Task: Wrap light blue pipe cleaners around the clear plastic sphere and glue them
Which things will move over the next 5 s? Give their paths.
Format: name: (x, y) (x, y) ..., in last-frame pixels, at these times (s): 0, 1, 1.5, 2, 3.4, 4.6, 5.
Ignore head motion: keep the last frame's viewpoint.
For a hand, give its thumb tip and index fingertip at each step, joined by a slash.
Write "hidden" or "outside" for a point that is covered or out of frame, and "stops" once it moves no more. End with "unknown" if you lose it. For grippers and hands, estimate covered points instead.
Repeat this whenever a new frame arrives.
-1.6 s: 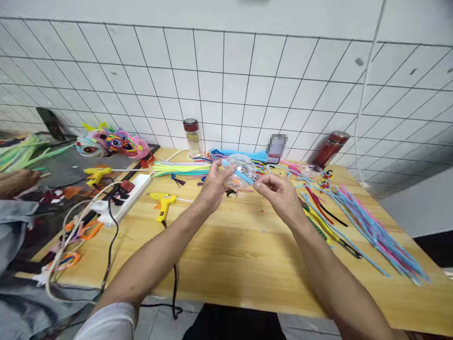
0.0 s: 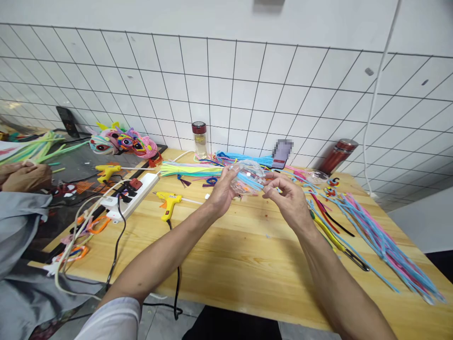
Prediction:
left hand: (242, 165)/(240, 165) (246, 168)/(244, 166) (245, 167)/(250, 167) (244, 165)/(255, 163) (252, 181)/(238, 160) (258, 187)/(241, 161) (256, 183)/(240, 164)
right hand: (263, 189)/(266, 195) (261, 188)/(267, 198) (261, 187)/(268, 196) (258, 187)/(267, 187) (256, 185)/(268, 182) stops

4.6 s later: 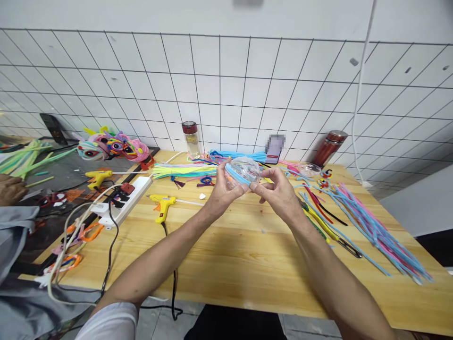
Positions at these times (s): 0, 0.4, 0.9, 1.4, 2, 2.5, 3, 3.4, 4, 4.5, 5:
left hand: (247, 183)/(231, 159) (246, 179)/(231, 161) (238, 169)/(236, 167) (238, 170)/(240, 168) (236, 168)/(236, 167) (244, 177)/(234, 166) (240, 172)/(235, 166) (230, 165)/(231, 161) (244, 179)/(228, 160) (241, 179)/(230, 163) (243, 180)/(230, 164)
right hand: (246, 183)/(262, 178) (245, 184)/(259, 178) (249, 182)/(255, 188) (252, 182)/(259, 189) (249, 182)/(259, 178) (250, 182)/(260, 178) (251, 183)/(261, 177) (248, 184)/(260, 179) stops

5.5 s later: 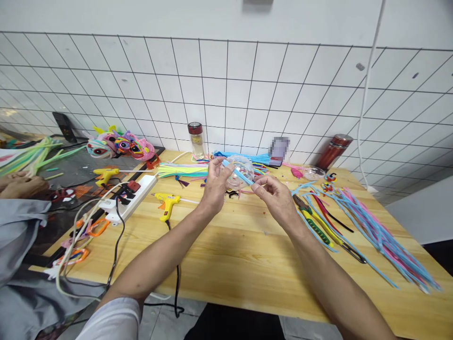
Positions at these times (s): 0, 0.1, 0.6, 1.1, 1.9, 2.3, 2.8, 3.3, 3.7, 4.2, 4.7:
left hand: (234, 163)/(224, 160) (236, 163)/(226, 161) (237, 163)/(231, 163) (236, 161)/(240, 161) (246, 173)/(234, 165) (239, 165)/(238, 163) (240, 163)/(245, 160) (232, 159)/(242, 160) (249, 178)/(234, 162) (242, 170)/(238, 164) (240, 166)/(246, 161)
right hand: (252, 184)/(255, 190) (254, 183)/(258, 192) (257, 185)/(262, 193) (253, 182)/(259, 192) (250, 181)/(258, 192) (253, 181)/(260, 191) (256, 180)/(265, 192) (250, 181)/(258, 192) stops

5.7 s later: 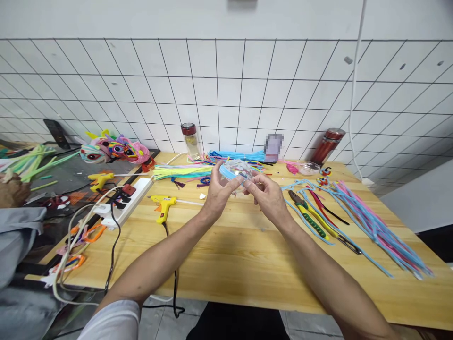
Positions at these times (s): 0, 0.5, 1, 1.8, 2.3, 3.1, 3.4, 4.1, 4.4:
light blue pipe cleaner: (230, 175) (240, 179) (239, 179) (239, 178) (239, 180) (231, 177) (242, 179) stops
left hand: (242, 176)/(225, 159) (234, 168)/(233, 161) (230, 166)/(231, 159) (233, 168)/(229, 159) (234, 166)/(241, 158) (243, 178)/(229, 160) (238, 171)/(231, 161) (239, 172)/(237, 160) (233, 169)/(228, 159)

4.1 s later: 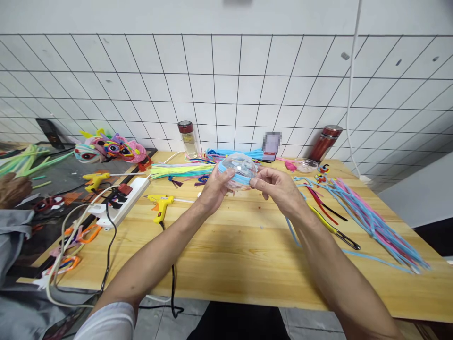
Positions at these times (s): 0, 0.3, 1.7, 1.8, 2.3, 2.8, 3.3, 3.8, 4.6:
light blue pipe cleaner: (241, 178) (239, 178) (241, 178) (240, 178) (231, 173) (240, 176) (239, 176) (230, 173) (239, 178)
left hand: (236, 168)/(235, 157) (230, 166)/(226, 156) (233, 165)/(238, 165) (233, 165)/(237, 164) (242, 175)/(228, 161) (235, 166)/(237, 162) (231, 163)/(240, 163) (242, 175)/(226, 161) (231, 165)/(235, 161)

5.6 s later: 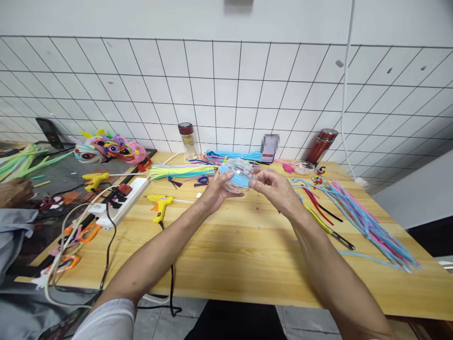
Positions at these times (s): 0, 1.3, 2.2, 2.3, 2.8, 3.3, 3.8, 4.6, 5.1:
clear plastic sphere: (236, 176) (234, 177) (234, 178) (236, 181) (238, 232) (213, 293) (227, 244) (235, 241) (232, 242)
light blue pipe cleaner: (240, 180) (235, 183) (238, 183) (239, 188) (244, 243) (205, 296) (231, 254) (238, 250) (236, 252)
left hand: (234, 170)/(237, 167) (233, 172)/(234, 169) (234, 172)/(231, 171) (236, 174)/(232, 171) (233, 229)/(230, 205) outside/(206, 252) (223, 246)/(227, 227) (231, 241)/(222, 220) (235, 245)/(226, 227)
right hand: (249, 181)/(253, 186) (242, 183)/(250, 188) (245, 184)/(252, 188) (249, 186)/(254, 191) (256, 256)/(274, 263) (235, 337)/outside (243, 261)/(250, 264) (244, 252)/(258, 263) (246, 255)/(250, 258)

